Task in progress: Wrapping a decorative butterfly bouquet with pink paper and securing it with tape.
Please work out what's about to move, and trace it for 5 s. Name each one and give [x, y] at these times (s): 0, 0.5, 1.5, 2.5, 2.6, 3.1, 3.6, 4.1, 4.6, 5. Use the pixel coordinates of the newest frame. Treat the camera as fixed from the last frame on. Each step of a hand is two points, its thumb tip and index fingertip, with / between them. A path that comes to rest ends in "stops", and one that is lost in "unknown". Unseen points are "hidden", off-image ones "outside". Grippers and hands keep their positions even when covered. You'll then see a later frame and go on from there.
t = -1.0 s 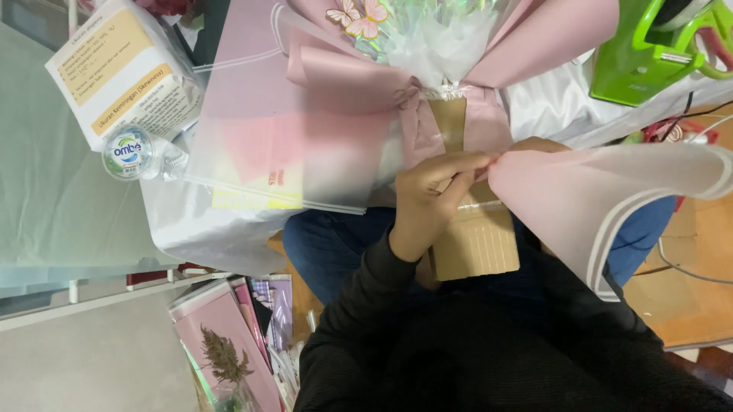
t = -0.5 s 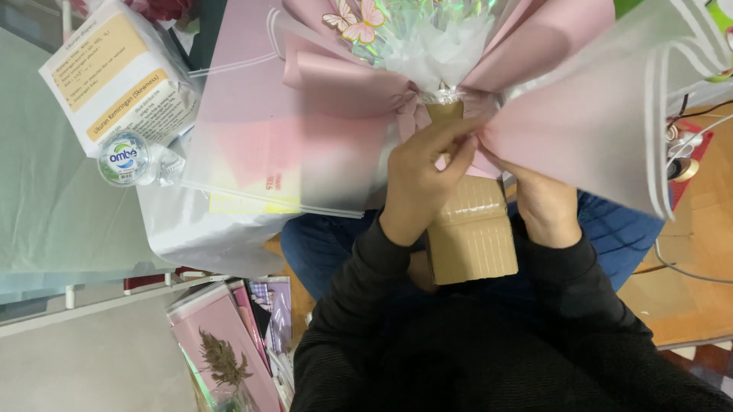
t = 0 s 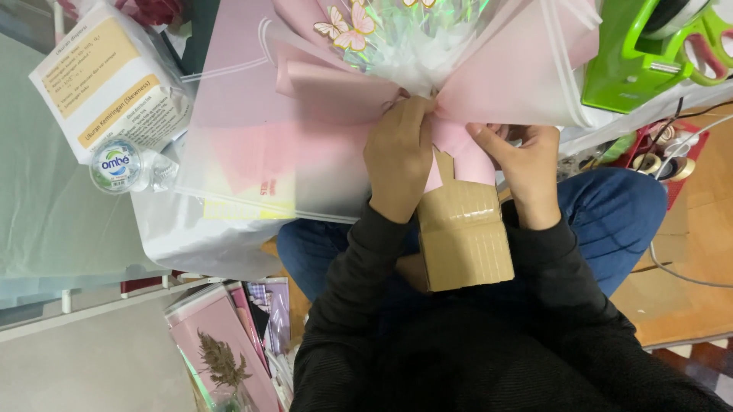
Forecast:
translucent pink wrapping sheet with white border: [515, 78] [507, 62] [518, 121] [517, 135] [516, 135] [517, 128] [516, 128] [516, 124] [516, 118] [515, 111]
pink butterfly bouquet with cardboard handle: [431, 76] [425, 73] [432, 95] [434, 109] [436, 109] [437, 111] [436, 111] [434, 108] stops
left hand: [420, 112]/[430, 108] [423, 111]/[425, 112] [428, 132]/[428, 134] [430, 154]/[437, 165] [429, 155]/[436, 165] [430, 158]/[439, 169] [435, 160]/[444, 174] [437, 158]/[446, 168] [436, 150]/[437, 150] [441, 146]/[441, 144]
right hand: [472, 122]/[488, 129] [470, 125]/[483, 127] [476, 157]/[487, 135] [487, 172]/[494, 164] [491, 171]/[495, 164] [485, 157]/[501, 156] [488, 149]/[497, 147] [490, 150]/[498, 144] stops

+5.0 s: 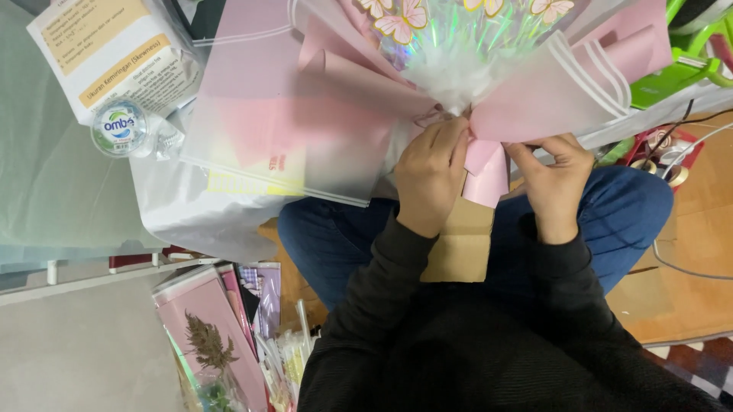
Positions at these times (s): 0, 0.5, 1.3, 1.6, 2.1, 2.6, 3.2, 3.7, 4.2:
translucent pink wrapping sheet with white border: [541, 96] [539, 89] [546, 107] [548, 115] [541, 93] [544, 110] [539, 112] [538, 110] [545, 108]
left hand: [464, 127]/[465, 125] [459, 125]/[458, 125] [462, 134]/[467, 132] [460, 127]/[465, 124] [456, 136]/[464, 138] [466, 150]/[467, 138] [447, 152]/[472, 141] [453, 152]/[470, 146] [486, 149]/[472, 133]
right hand: [512, 138]/[522, 130] [511, 136]/[517, 138] [509, 140]/[517, 134] [503, 133]/[519, 118] [509, 130]/[522, 116] [501, 141]/[508, 127] [502, 146]/[512, 140] [505, 148]/[521, 145] [504, 135]/[513, 131]

